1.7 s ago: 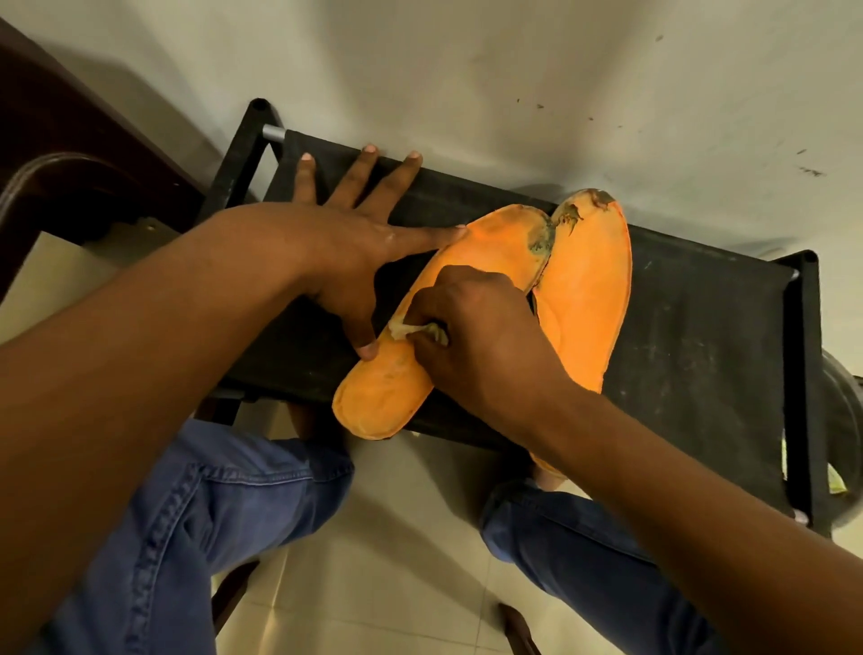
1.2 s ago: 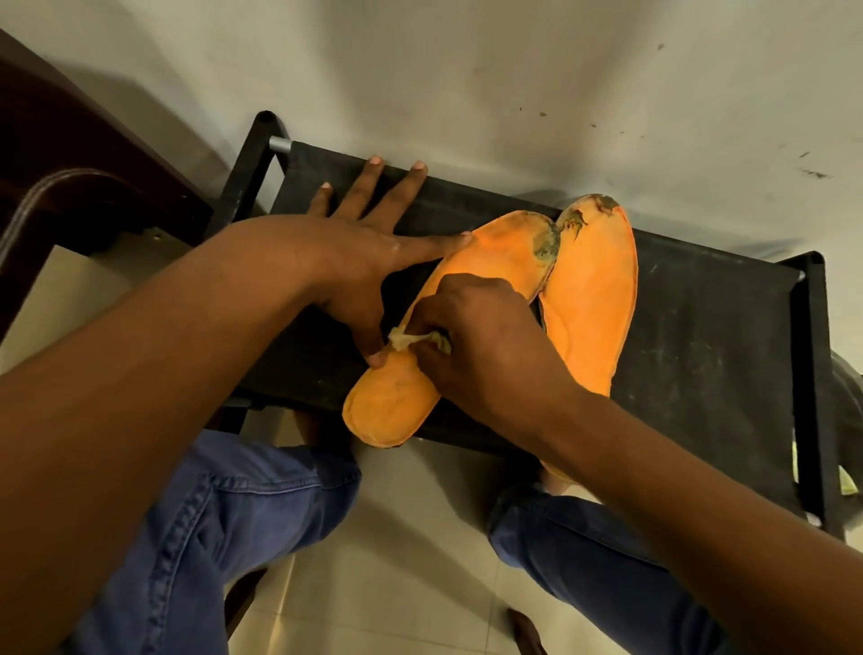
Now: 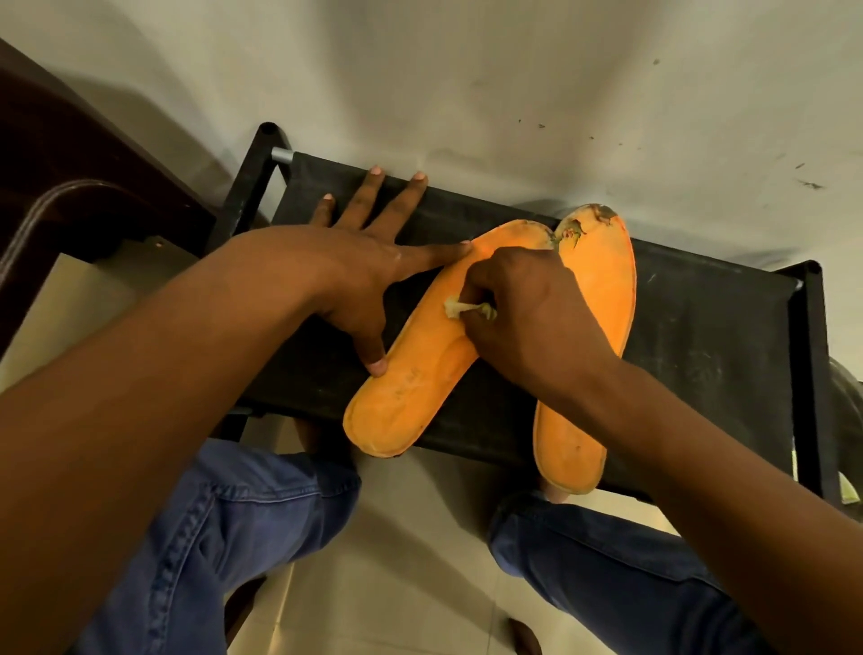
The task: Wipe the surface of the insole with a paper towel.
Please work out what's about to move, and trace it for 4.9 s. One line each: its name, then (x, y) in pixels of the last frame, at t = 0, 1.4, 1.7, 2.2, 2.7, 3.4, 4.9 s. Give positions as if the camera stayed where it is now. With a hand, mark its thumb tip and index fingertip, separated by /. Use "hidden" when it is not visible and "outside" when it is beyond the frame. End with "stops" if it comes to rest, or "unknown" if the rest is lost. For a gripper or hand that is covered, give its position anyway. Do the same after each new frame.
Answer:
orange insole with dark underside: (445, 327) (480, 252) (470, 265) (450, 279) (450, 275) (448, 274) (460, 268)
crumpled paper towel: (467, 309) (542, 216) (513, 245) (481, 263) (481, 252) (499, 231) (499, 254)
left hand: (381, 372)/(463, 239) (496, 301)/(473, 214) (497, 310)/(459, 238) (437, 312)/(420, 258) (440, 293)/(421, 261) (439, 285)/(420, 255) (471, 294)/(448, 222)
right hand: (468, 308)/(467, 307) (541, 216)/(540, 211) (511, 249)/(512, 248) (479, 261)/(478, 256) (483, 256)/(478, 249) (500, 241)/(494, 235) (502, 252)/(499, 254)

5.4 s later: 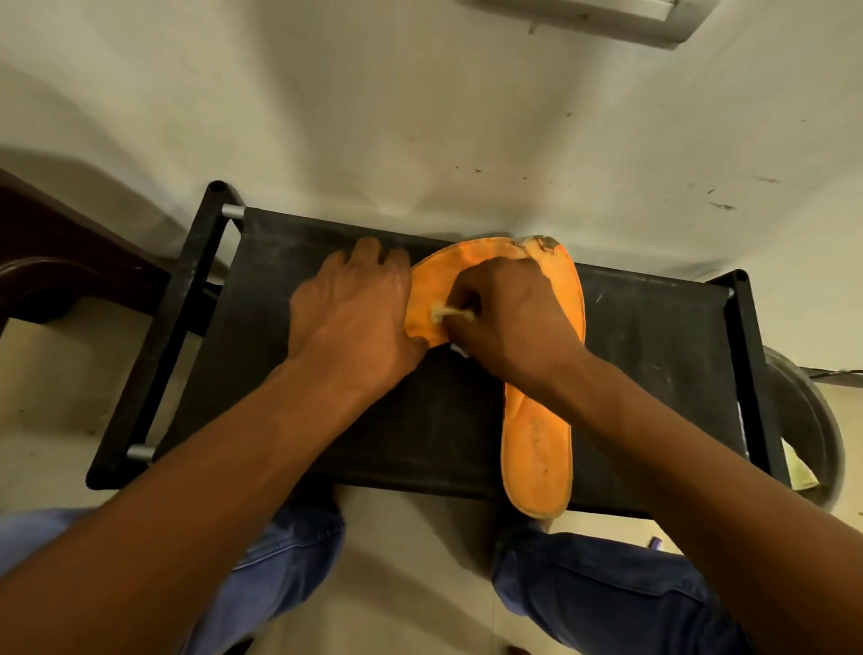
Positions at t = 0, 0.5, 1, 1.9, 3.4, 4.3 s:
crumpled paper towel: (450, 315) (442, 329) (461, 297) (437, 289) (371, 337) (395, 323)
left hand: (435, 332)/(404, 266) (436, 327)/(404, 264) (432, 331)/(404, 263) (434, 327)/(403, 271) (377, 354)/(346, 310) (338, 310)/(373, 273)
right hand: (452, 310)/(449, 309) (444, 327)/(441, 317) (462, 294)/(468, 299) (447, 289)/(442, 289) (372, 335)/(373, 333) (393, 323)/(390, 308)

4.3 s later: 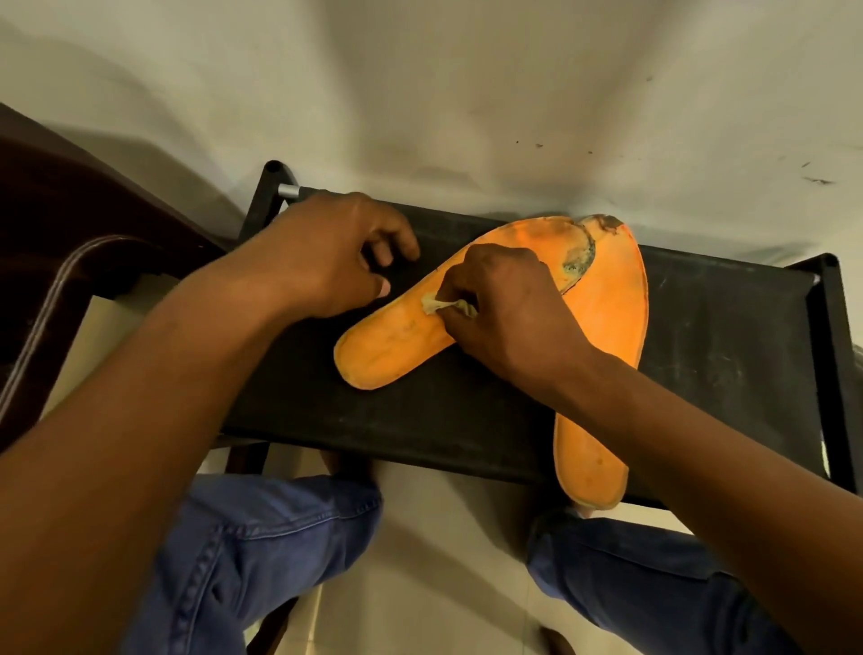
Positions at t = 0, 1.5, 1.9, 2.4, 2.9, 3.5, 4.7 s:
crumpled paper towel: (445, 305) (405, 316) (407, 307) (386, 328) (356, 359) (352, 371) (396, 360)
left hand: (390, 291)/(425, 254) (378, 315)/(436, 269) (373, 312)/(433, 266) (371, 310)/(438, 268) (367, 294)/(449, 263) (372, 300)/(448, 262) (381, 310)/(446, 263)
right hand: (443, 305)/(440, 290) (403, 321)/(401, 312) (401, 309)/(401, 304) (390, 333)/(389, 329) (364, 365)/(349, 350) (354, 373)/(342, 357) (394, 362)/(383, 353)

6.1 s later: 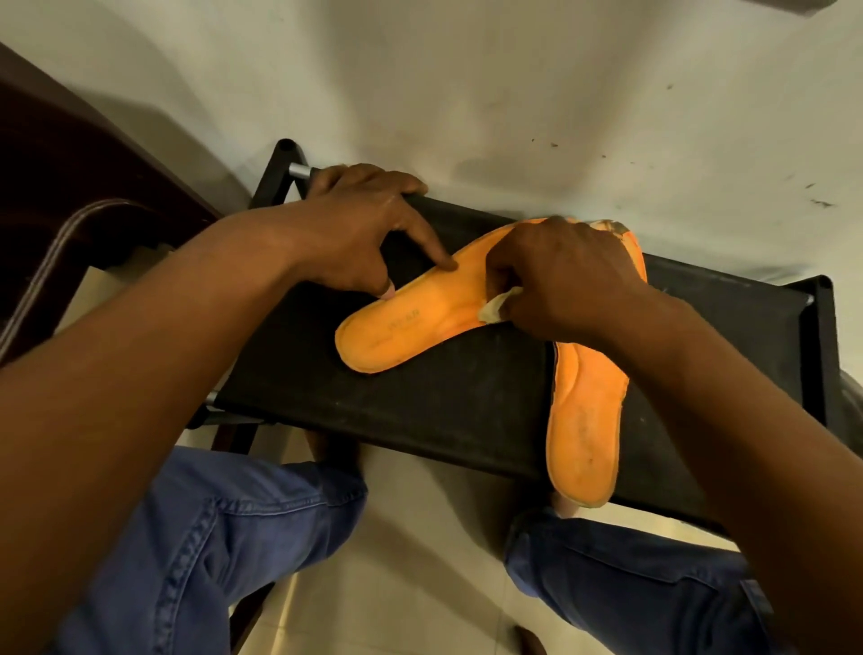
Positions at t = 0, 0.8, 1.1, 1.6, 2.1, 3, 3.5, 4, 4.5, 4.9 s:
crumpled paper towel: (498, 307) (388, 329) (447, 290) (387, 334) (394, 326) (386, 333) (374, 339) (349, 351) (398, 358) (349, 364)
left hand: (399, 301)/(461, 259) (393, 288)/(454, 257) (395, 296)/(450, 254) (395, 288)/(454, 252) (385, 277)/(454, 251) (396, 281)/(457, 252) (402, 284)/(457, 257) (408, 288)/(458, 257) stops
right hand: (494, 299)/(489, 274) (397, 327)/(383, 305) (458, 285)/(453, 263) (408, 323)/(389, 303) (409, 317)/(391, 296) (404, 325)/(382, 300) (389, 335)/(367, 318) (359, 347)/(338, 333) (399, 356)/(376, 345) (344, 359)/(335, 342)

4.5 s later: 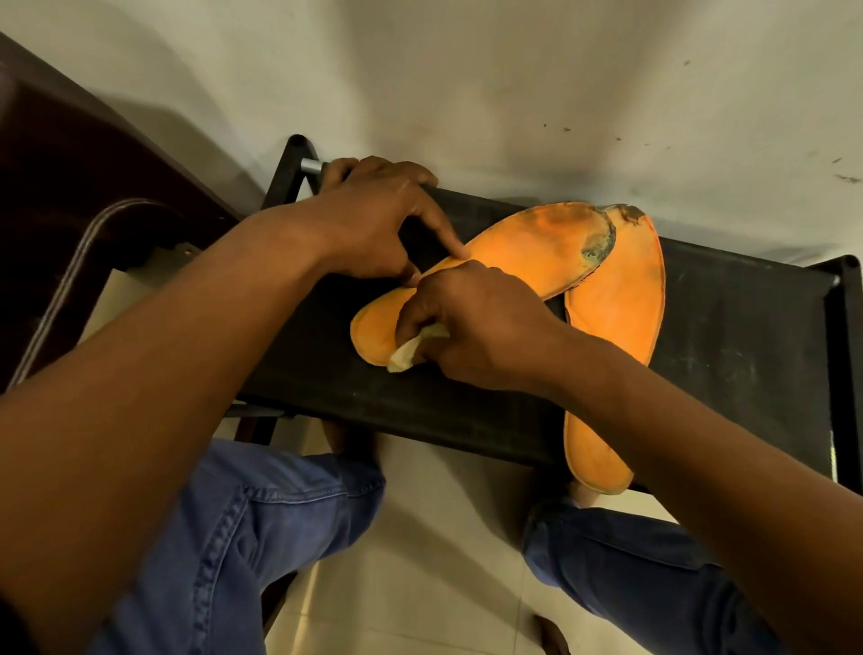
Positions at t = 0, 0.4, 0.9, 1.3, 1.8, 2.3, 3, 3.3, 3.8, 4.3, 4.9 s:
orange insole with dark underside: (483, 273) (484, 275) (483, 274) (477, 278) (501, 278) (495, 259) (419, 302) (428, 306) (425, 308) stops
crumpled paper towel: (414, 348) (366, 355) (436, 336) (501, 308) (572, 277) (633, 184) (618, 176) (591, 202) (522, 253) (499, 280) (498, 306)
left hand: (421, 279)/(468, 243) (424, 281)/(471, 243) (423, 274)/(469, 241) (454, 286)/(464, 249) (508, 335)/(490, 257) (507, 286)/(514, 266) (432, 276)/(451, 264) (460, 283)/(476, 230) (449, 305)/(498, 235) stops
right hand: (415, 347)/(391, 336) (361, 351)/(352, 334) (433, 334)/(421, 320) (488, 310)/(488, 290) (571, 279)/(578, 272) (632, 186)/(633, 178) (617, 164)/(618, 167) (588, 190)/(592, 191) (520, 247)/(514, 240) (496, 276)/(493, 263) (491, 299)/(495, 285)

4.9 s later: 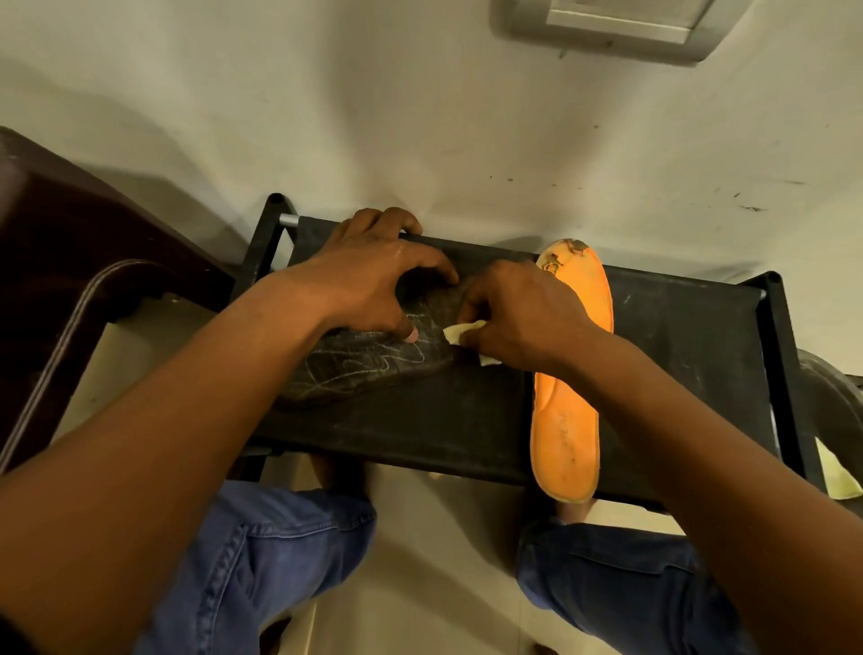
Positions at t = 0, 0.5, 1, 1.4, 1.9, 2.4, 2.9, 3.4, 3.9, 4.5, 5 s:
crumpled paper towel: (465, 335) (458, 344) (467, 339) (530, 266) (472, 326) (457, 316) (434, 295) (446, 327) (458, 327) (459, 320) (459, 292)
left hand: (417, 336)/(457, 270) (417, 336)/(457, 269) (417, 338)/(457, 271) (418, 338)/(460, 274) (419, 337)/(460, 272) (416, 338)/(455, 266) (414, 336)/(448, 248) (414, 336)/(457, 268) stops
right hand: (457, 329)/(461, 316) (449, 338)/(455, 323) (457, 334)/(464, 328) (526, 263)/(535, 261) (462, 318)/(473, 317) (452, 311)/(456, 301) (435, 289)/(435, 279) (448, 325)/(451, 313) (459, 317)/(465, 297) (464, 302)/(470, 286) (469, 290)/(461, 280)

